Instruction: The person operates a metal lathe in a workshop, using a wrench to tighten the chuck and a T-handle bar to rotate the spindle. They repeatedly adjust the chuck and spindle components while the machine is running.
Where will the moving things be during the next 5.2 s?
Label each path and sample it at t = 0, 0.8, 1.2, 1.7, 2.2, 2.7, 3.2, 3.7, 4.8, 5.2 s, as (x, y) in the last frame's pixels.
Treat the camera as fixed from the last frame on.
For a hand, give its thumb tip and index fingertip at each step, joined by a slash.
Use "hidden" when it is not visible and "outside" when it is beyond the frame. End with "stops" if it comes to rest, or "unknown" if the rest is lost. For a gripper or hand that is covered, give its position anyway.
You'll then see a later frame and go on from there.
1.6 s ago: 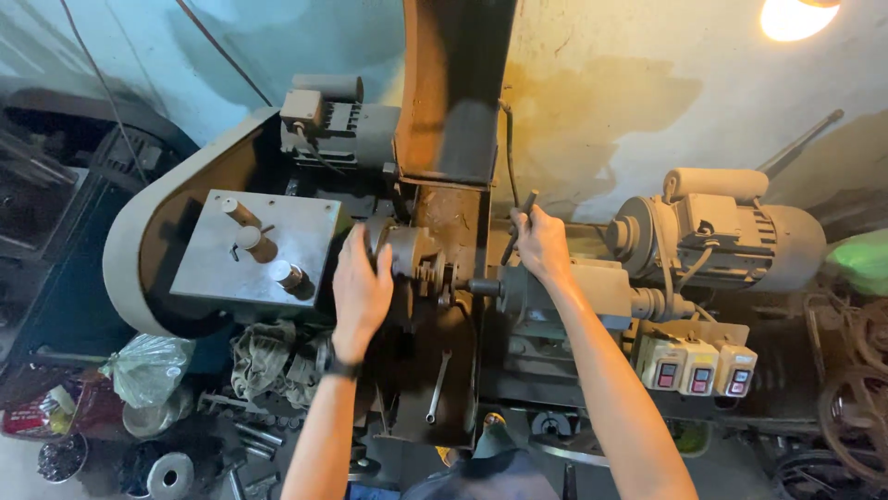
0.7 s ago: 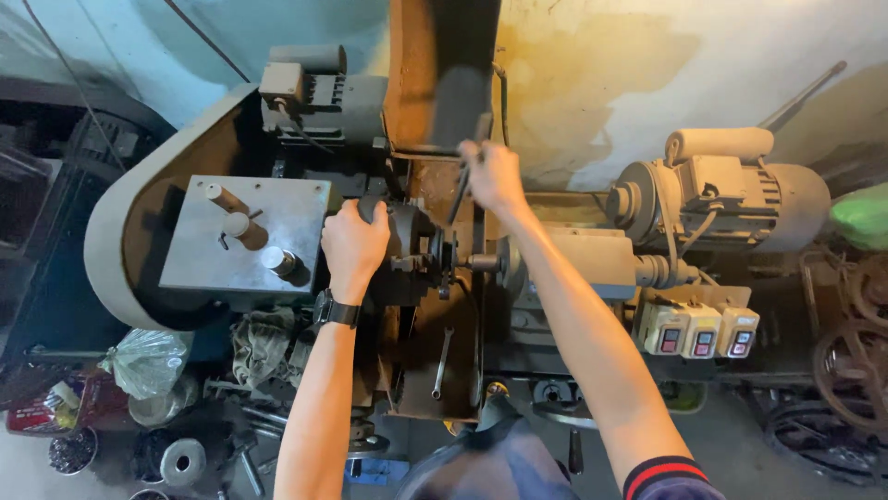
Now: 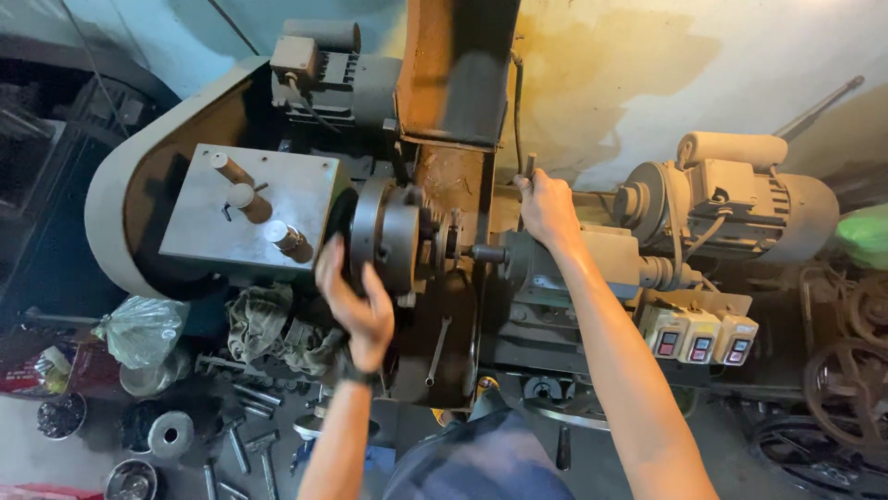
round metal lathe chuck: (384, 237) (385, 240) (389, 233) (391, 239) (382, 242) (389, 245) (403, 232) stops
dark metal bar: (529, 187) (530, 191) (531, 188) (529, 191) (530, 191) (468, 382) (476, 368) stops
silver combination wrench: (437, 351) (437, 351) (437, 351) (437, 351) (437, 351) (437, 351) (443, 358) (452, 332) (463, 298) (470, 298)
left hand: (365, 262)/(338, 246) (366, 284)/(342, 270) (385, 222)/(366, 206) (377, 221)/(353, 197) (378, 307)/(353, 288) (386, 204)/(365, 180) (403, 182)/(378, 194) (401, 183)/(371, 193) (395, 186)/(373, 201) (393, 186)/(371, 196)
right hand: (521, 178)/(525, 181) (520, 179)/(530, 187) (521, 176)/(530, 182) (521, 178)/(528, 185) (530, 176)/(530, 180) (463, 359)/(459, 350) (440, 355)/(454, 355) (446, 343)/(450, 333) (462, 299)/(460, 300) (471, 301)/(470, 297)

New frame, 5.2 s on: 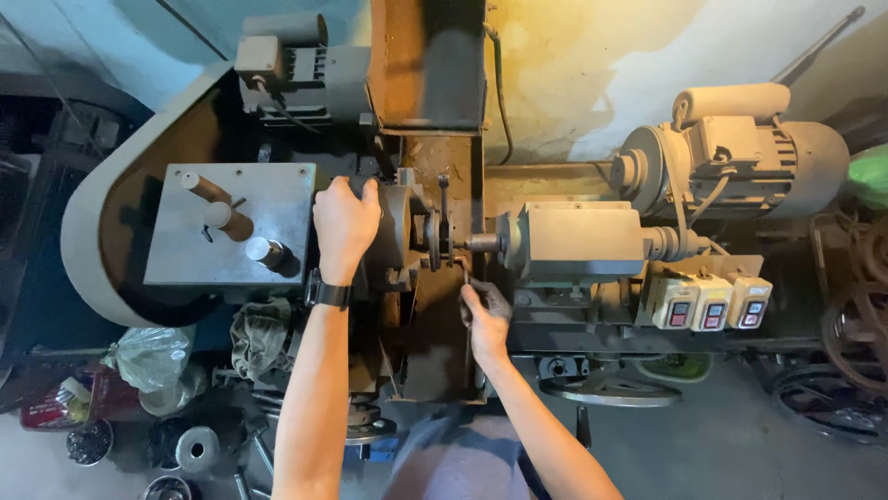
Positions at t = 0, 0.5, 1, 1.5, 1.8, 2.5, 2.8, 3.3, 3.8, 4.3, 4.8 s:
dark metal bar: (470, 358) (470, 358) (470, 358) (470, 358) (470, 358) (470, 358) (470, 358) (470, 358) (470, 358) (478, 360) (526, 335)
silver combination wrench: (466, 286) (456, 282) (456, 284) (460, 281) (467, 278) (460, 283) (463, 285) (449, 355) stops
left hand: (371, 179)/(351, 192) (366, 194)/(346, 189) (366, 207)/(344, 197) (366, 218)/(342, 200) (371, 265)/(337, 244) (370, 213)/(348, 197) (369, 232)/(343, 210) (372, 201)/(343, 182) (370, 217)/(348, 201) (347, 269)/(323, 254) (374, 245)/(343, 220)
right hand: (467, 289)/(466, 285) (456, 273)/(456, 266) (455, 277)/(454, 280) (462, 279)/(461, 277) (470, 280)/(468, 277) (459, 276)/(457, 276) (462, 283)/(461, 287) (446, 337)/(461, 332) (452, 315)/(465, 298) (481, 365)/(484, 363) (510, 332)/(512, 322)

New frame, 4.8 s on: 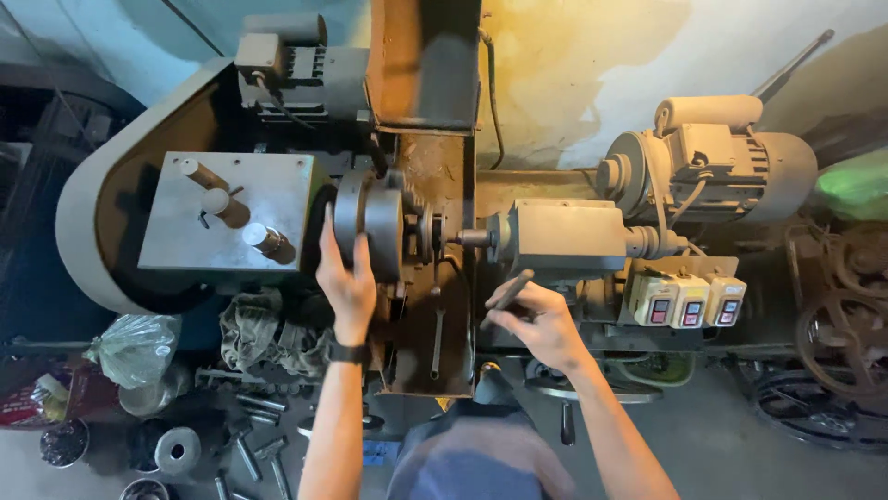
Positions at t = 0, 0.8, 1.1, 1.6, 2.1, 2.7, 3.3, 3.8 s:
dark metal bar: (506, 299) (524, 273) (468, 147) (492, 135) (513, 170) (513, 170) (510, 175) (473, 147)
left hand: (363, 235)/(334, 210) (367, 168)/(349, 179) (371, 170)/(348, 184) (373, 172)/(347, 183) (369, 296)/(337, 277) (362, 192)/(341, 180) (350, 218)/(326, 198) (371, 171)/(349, 184)
right hand: (493, 322)/(494, 312) (531, 270)/(511, 272) (474, 137)/(463, 141) (488, 127)/(486, 130) (502, 168)/(509, 168) (501, 167)/(510, 165) (499, 172)/(507, 171) (472, 120)/(474, 135)

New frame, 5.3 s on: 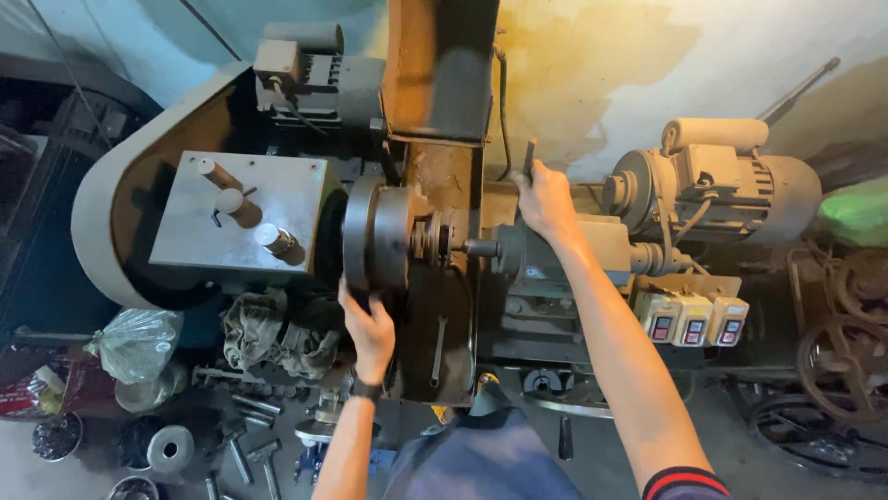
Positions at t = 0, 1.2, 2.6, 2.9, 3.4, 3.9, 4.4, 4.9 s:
left hand: (374, 296)/(346, 277) (377, 184)/(351, 174) (379, 312)/(347, 290) (372, 195)/(339, 168) (378, 298)/(348, 276) (384, 183)/(358, 185) (373, 310)/(354, 291) (375, 200)/(355, 184)

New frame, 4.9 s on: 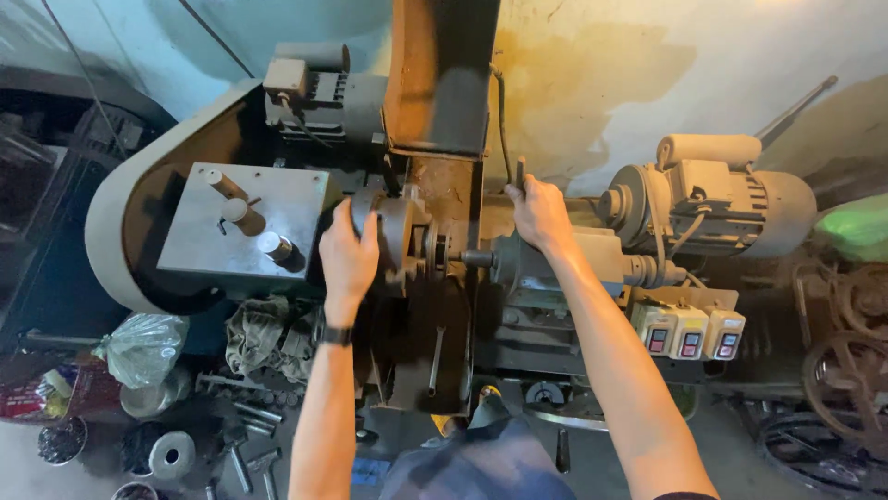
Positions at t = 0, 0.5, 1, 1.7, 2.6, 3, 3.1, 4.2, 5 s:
dark metal bar: (520, 192) (516, 193) (471, 171) (457, 181) (532, 194) (529, 195) (528, 193) (569, 213) (411, 436)
metal handwheel with crank handle: (341, 431) (341, 431) (341, 431) (341, 431) (341, 431) (341, 431) (341, 431) (341, 431) (333, 455)
left hand: (372, 214)/(354, 199) (362, 241)/(342, 216) (389, 193)/(367, 205) (392, 193)/(366, 208) (383, 324)/(354, 305) (387, 205)/(370, 203) (375, 239)/(353, 217) (337, 391)/(325, 377) (311, 446)/(289, 449)
right hand: (507, 187)/(521, 190) (504, 191)/(519, 194) (468, 152)/(477, 168) (445, 170)/(453, 184) (523, 193)/(533, 194) (518, 191)/(529, 191) (518, 190)/(528, 191) (558, 209)/(561, 207) (404, 440)/(397, 437)

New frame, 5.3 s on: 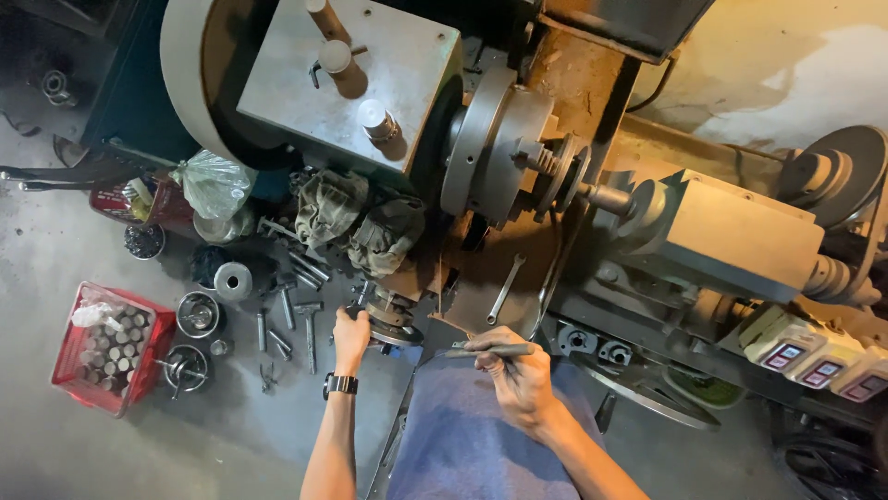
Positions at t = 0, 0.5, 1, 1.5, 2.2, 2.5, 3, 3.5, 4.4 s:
dark metal bar: (487, 351) (678, 155) (688, 144) (691, 145) (689, 141) (695, 142) (690, 263) (460, 330) (656, 252)
crankshaft with connecting rod: (563, 178) (543, 184) (557, 167) stops
metal handwheel with crank handle: (386, 329) (412, 360) (412, 360) (412, 360) (412, 360) (412, 360) (367, 333) (381, 326) (399, 338)
left hand: (361, 311)/(342, 306) (511, 113)/(490, 81) (490, 144)/(471, 107) (516, 71)/(496, 38) (493, 105)/(471, 62) (499, 111)/(471, 77) (332, 308)/(328, 300) (362, 310)/(344, 312) (399, 289)/(377, 277)
right hand: (480, 353)/(473, 347) (679, 146)/(676, 143) (680, 133)/(677, 138) (690, 134)/(680, 137) (686, 130)/(676, 136) (696, 129)/(685, 134) (722, 252)/(723, 233) (448, 330)/(445, 322) (681, 250)/(675, 234)

